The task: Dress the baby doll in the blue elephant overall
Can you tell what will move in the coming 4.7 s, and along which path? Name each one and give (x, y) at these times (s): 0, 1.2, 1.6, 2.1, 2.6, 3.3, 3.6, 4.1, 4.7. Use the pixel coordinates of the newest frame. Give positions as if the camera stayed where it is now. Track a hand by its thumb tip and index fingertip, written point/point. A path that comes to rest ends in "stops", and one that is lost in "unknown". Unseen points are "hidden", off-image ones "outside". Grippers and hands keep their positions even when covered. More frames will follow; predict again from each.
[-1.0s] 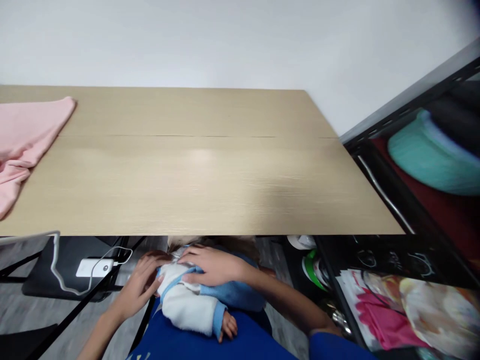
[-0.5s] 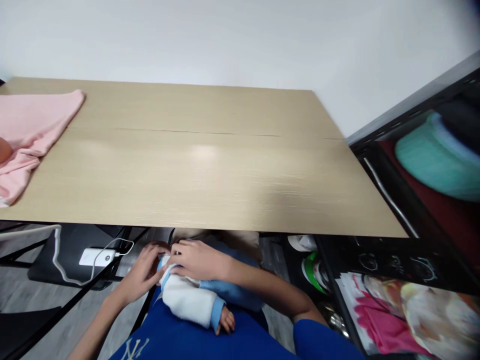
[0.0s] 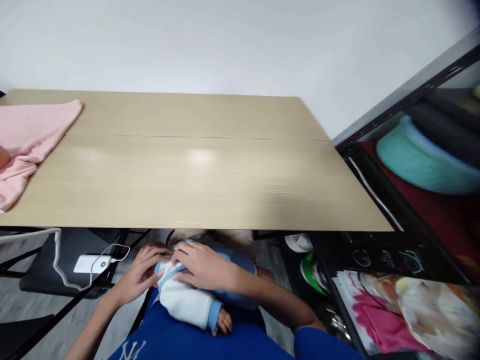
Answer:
baby doll in white clothes: (187, 288) (192, 272) (193, 278) (189, 273) (187, 280) (188, 274) (187, 273) (188, 268) (189, 265)
blue elephant overall: (236, 285) (225, 262) (232, 275) (230, 271) (231, 269) (229, 264) (228, 263) (273, 269) (354, 263)
left hand: (163, 271)/(171, 262) (173, 303)/(183, 264) (178, 301)/(191, 275) (191, 242)/(182, 245) (184, 256)/(178, 263) (183, 249)/(183, 252) (181, 249)/(182, 251) (177, 246)/(177, 247) (178, 245)/(180, 244)
right hand: (172, 280)/(174, 266) (220, 291)/(227, 308) (234, 265)/(222, 253) (186, 236)/(190, 238) unknown

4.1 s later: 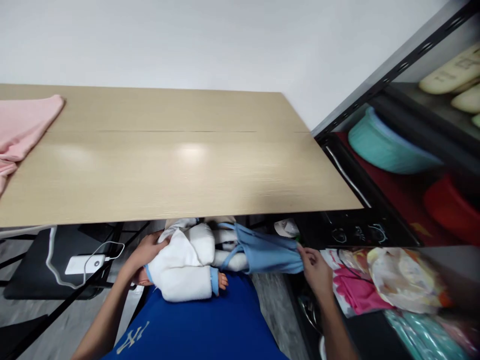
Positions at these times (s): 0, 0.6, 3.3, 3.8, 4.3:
baby doll in white clothes: (185, 258) (186, 255) (196, 211) (195, 182) (196, 164)
blue elephant overall: (264, 252) (332, 237) hidden hidden hidden
right hand: (300, 246)/(303, 252) (331, 236)/(333, 241) (212, 204)/(223, 168) (210, 161)/(209, 155) (220, 146)/(223, 138)

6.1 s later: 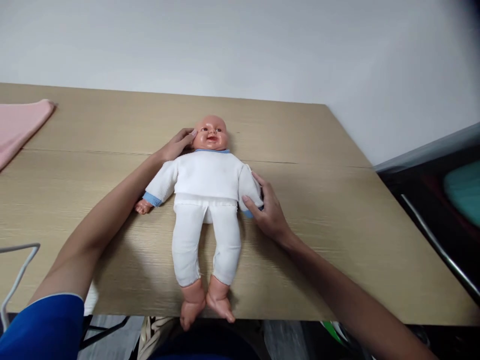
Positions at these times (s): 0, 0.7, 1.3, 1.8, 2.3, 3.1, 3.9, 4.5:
blue elephant overall: hidden outside (228, 320) (237, 328) outside hidden hidden hidden
right hand: (242, 196)/(250, 172) (267, 224)/(263, 202) (229, 304)/(231, 287) (242, 316)/(238, 310) unknown

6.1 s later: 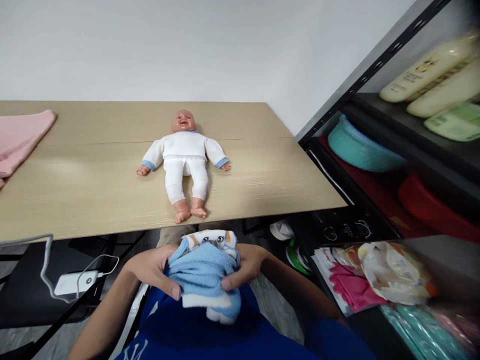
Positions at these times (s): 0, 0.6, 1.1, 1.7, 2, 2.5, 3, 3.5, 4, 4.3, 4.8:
blue elephant overall: (205, 274) (197, 232) (189, 214) (194, 192) (188, 203) (191, 201) (187, 195) (186, 192) (189, 187) (189, 184) (193, 184)
left hand: (176, 312)/(206, 277) (189, 229)/(185, 228) (182, 205)/(179, 203) (187, 182)/(185, 181) (182, 195)/(175, 194) (178, 196)/(177, 184) (170, 192)/(168, 187) (169, 190)/(168, 186) (169, 186)/(168, 185) (170, 180)/(171, 177) (192, 164)/(193, 158)
right hand: (223, 297)/(212, 280) (203, 226)/(199, 209) (191, 205)/(192, 191) (193, 182)/(195, 170) (187, 195)/(189, 180) (194, 197)/(191, 182) (189, 192)/(184, 173) (186, 188)/(183, 171) (187, 185)/(188, 179) (189, 186)/(189, 175) (203, 172)/(196, 168)

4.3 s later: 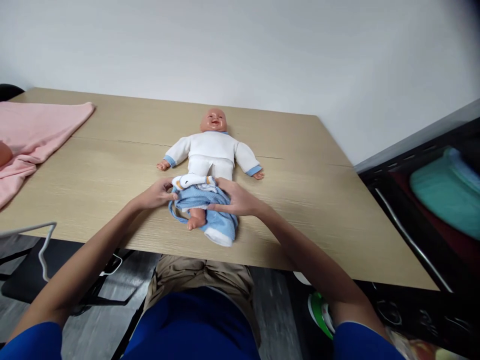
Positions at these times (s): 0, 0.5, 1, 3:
blue elephant overall: (206, 206) (212, 209) (217, 214) (217, 203)
left hand: (186, 198)/(188, 192) (215, 188)/(218, 177) (215, 211)/(210, 207) (213, 202)/(203, 209)
right hand: (206, 210)/(208, 194) (226, 198)/(218, 187) (233, 211)/(236, 213) unknown

